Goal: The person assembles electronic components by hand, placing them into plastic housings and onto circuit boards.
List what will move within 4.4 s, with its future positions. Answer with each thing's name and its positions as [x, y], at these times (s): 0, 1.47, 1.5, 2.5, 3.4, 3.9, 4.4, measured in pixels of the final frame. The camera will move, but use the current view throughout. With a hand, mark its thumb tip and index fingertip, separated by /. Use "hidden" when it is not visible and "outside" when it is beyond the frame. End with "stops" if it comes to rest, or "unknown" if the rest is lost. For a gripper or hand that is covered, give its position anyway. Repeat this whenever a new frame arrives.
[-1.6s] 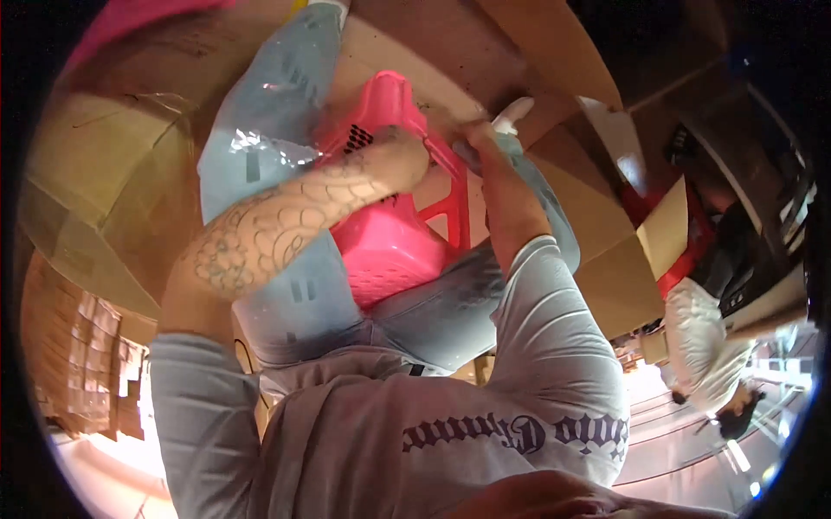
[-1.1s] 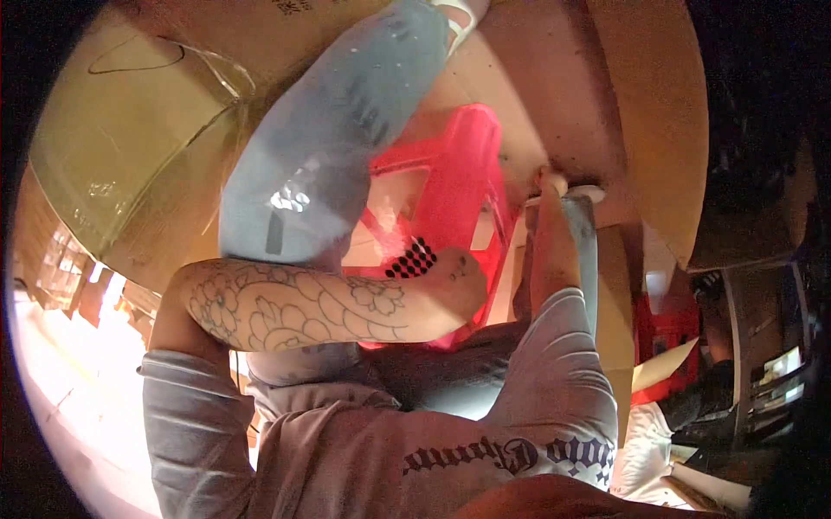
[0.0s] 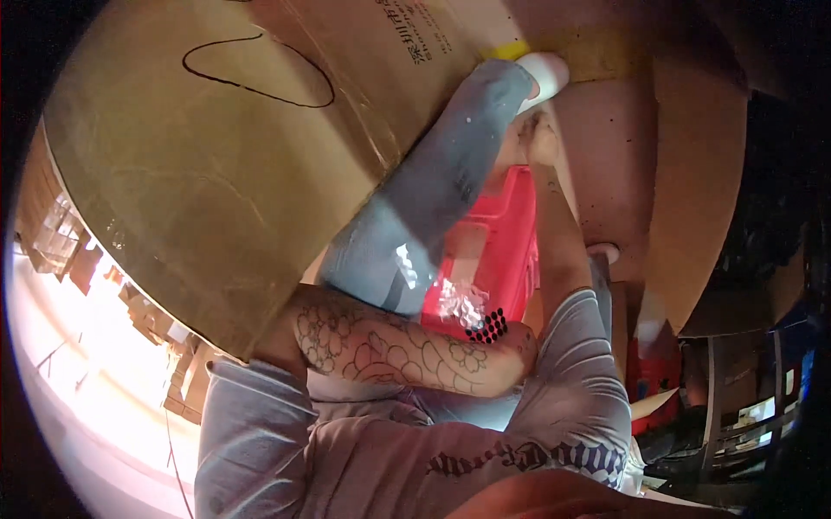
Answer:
clear sheet of black adhesive dots: [475, 318] [461, 264] [473, 256] hidden hidden hidden hidden
left hand: [450, 396]/[430, 403] [507, 276]/[499, 258] [520, 264]/[512, 247] [740, 326]/[744, 298] unknown
right hand: [525, 124]/[533, 117] [633, 320]/[627, 305] [629, 337]/[623, 325] unknown

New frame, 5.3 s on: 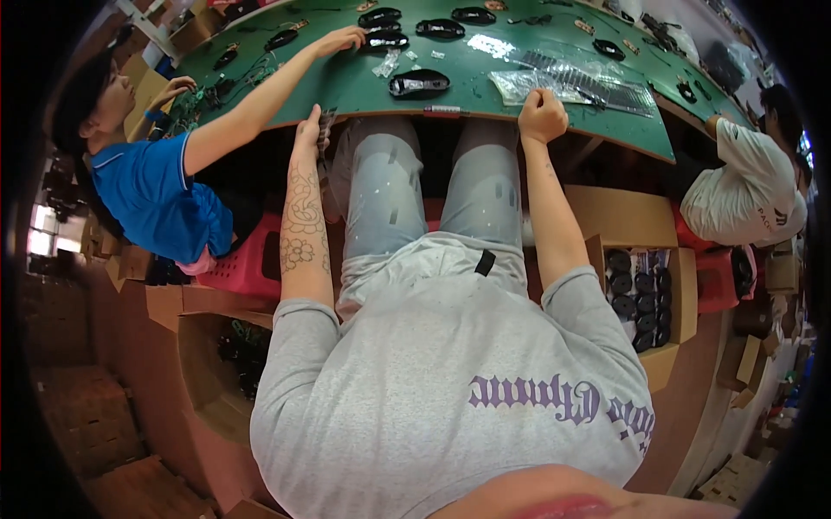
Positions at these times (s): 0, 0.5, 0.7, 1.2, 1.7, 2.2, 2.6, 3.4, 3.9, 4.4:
clear sheet of black adhesive dots: [326, 140] [324, 144] [318, 159] [317, 155] [332, 166] [415, 104] [440, 93] [433, 116] [435, 114] [435, 128]
left hand: [309, 113]/[328, 124] [307, 120]/[325, 131] [306, 124]/[324, 133] [307, 121]/[325, 131] [319, 125]/[335, 147] [404, 77]/[411, 86] [430, 91]/[431, 86] [429, 110]/[432, 98] [428, 111]/[432, 101] [429, 114]/[434, 108]
right hand: [536, 96]/[536, 97] [537, 108]/[531, 105] [538, 110]/[532, 105] [539, 115]/[531, 106] [548, 106]/[544, 97] [419, 94]/[420, 96] [448, 75]/[451, 66] [442, 111]/[442, 97] [444, 107]/[444, 92] [445, 117]/[444, 102]

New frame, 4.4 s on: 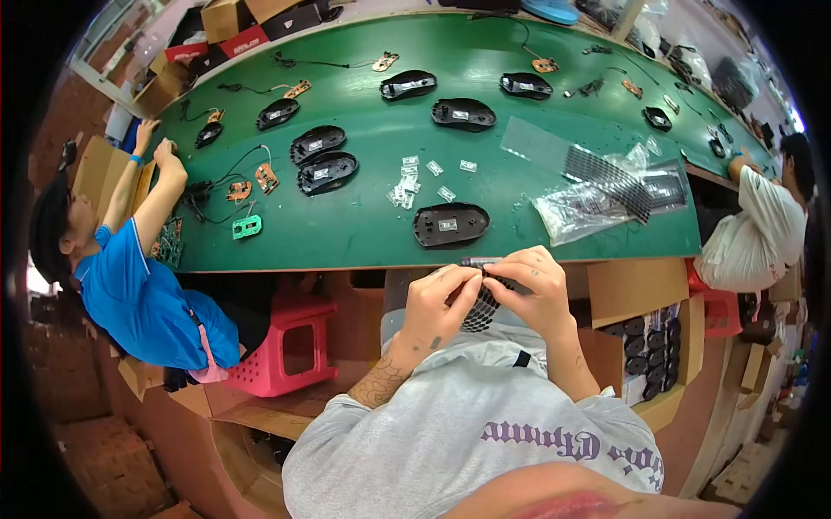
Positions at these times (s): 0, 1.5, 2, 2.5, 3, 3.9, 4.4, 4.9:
clear sheet of black adhesive dots: [480, 306] [364, 108] [382, 82] [369, 80] [363, 132] [409, 192] stops
orange circuit board with cable: [386, 61] [386, 61] [394, 55] [388, 34] [394, 78] [428, 108] [431, 109] [434, 116]
left hand: [472, 285]/[478, 277] [382, 84]/[385, 77] [391, 70]/[378, 66] [389, 52]/[381, 41] [395, 94]/[394, 75] [426, 156]/[438, 120] [429, 159]/[436, 122] [435, 159]/[441, 123]
right hand: [490, 283]/[490, 271] [578, 242]/[580, 229] [587, 185]/[591, 174] [574, 163]/[576, 152] [474, 116]/[472, 104] [462, 152]/[476, 134] [461, 150]/[482, 137] [461, 152]/[484, 139]

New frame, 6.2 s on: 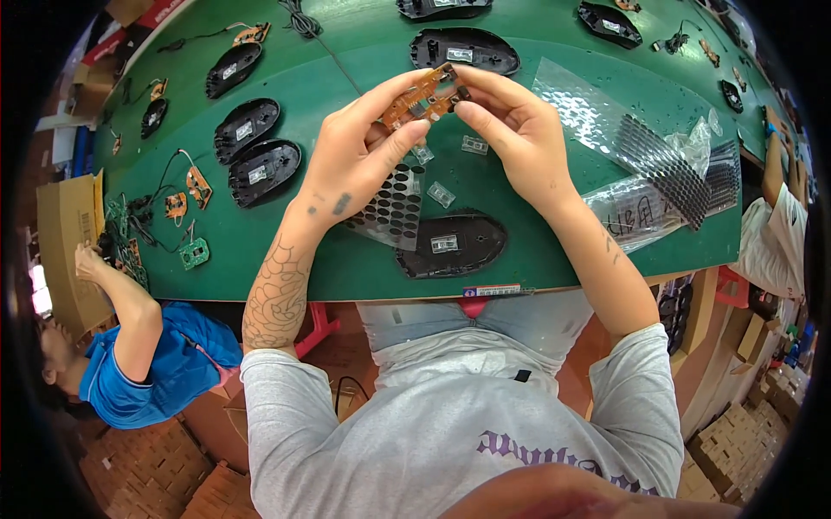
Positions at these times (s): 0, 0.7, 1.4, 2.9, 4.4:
clear sheet of black adhesive dots: [388, 205] [412, 167] [449, 174] stops
orange circuit board with cable: [425, 99] [384, 66] [466, 94] stops
left hand: [421, 134]/[425, 78] [401, 97]/[385, 41] [463, 126]/[467, 81] stops
right hand: [459, 115]/[457, 86] [469, 137]/[461, 136] [521, 130]/[514, 128] [528, 144]/[516, 140] [522, 140]/[517, 136]

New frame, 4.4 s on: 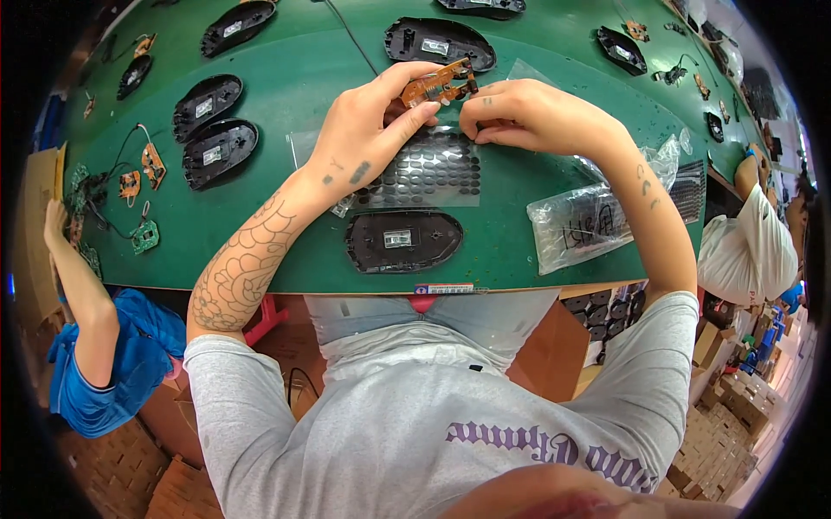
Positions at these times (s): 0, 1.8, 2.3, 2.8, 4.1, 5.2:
orange circuit board with cable: [439, 86] [446, 96] [446, 97] [445, 100] outside outside
left hand: [431, 113]/[439, 75] [437, 122]/[445, 89] [437, 121]/[443, 89] [433, 123]/[443, 90] outside [306, 6]/outside
right hand: [489, 138]/[485, 134] [478, 67]/[476, 63] [469, 67]/[477, 61] [468, 73]/[457, 60] [538, 56]/[529, 34] [497, 66]/[499, 67]

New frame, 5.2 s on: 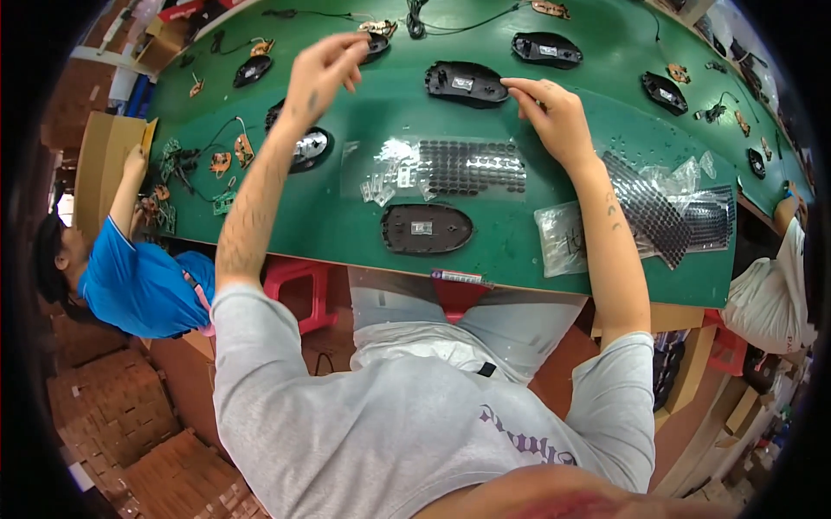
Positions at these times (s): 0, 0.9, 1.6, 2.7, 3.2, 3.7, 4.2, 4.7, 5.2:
clear sheet of black adhesive dots: [448, 169] [467, 175] [471, 179] [450, 169] stops
orange circuit board with cable: [378, 27] [378, 27] [378, 27] hidden [394, 17] outside [378, 36] [384, 41] [385, 42]
left hand: [367, 54]/[372, 43] [479, 171]/[489, 154] [486, 174]/[491, 156] [419, 36]/[436, 13] [386, 30]/[387, 22] [364, 0]/outside [403, 45]/[407, 36] [411, 48]/[415, 38] [413, 50]/[418, 40]
right hand: [509, 100]/[513, 102] [523, 152]/[516, 150] [527, 155]/[522, 152] [535, 128]/[534, 123] [543, 116]/[538, 107] [535, 84]/[534, 75] [438, 37]/[462, 30] [440, 38]/[470, 34] [441, 38]/[473, 38]

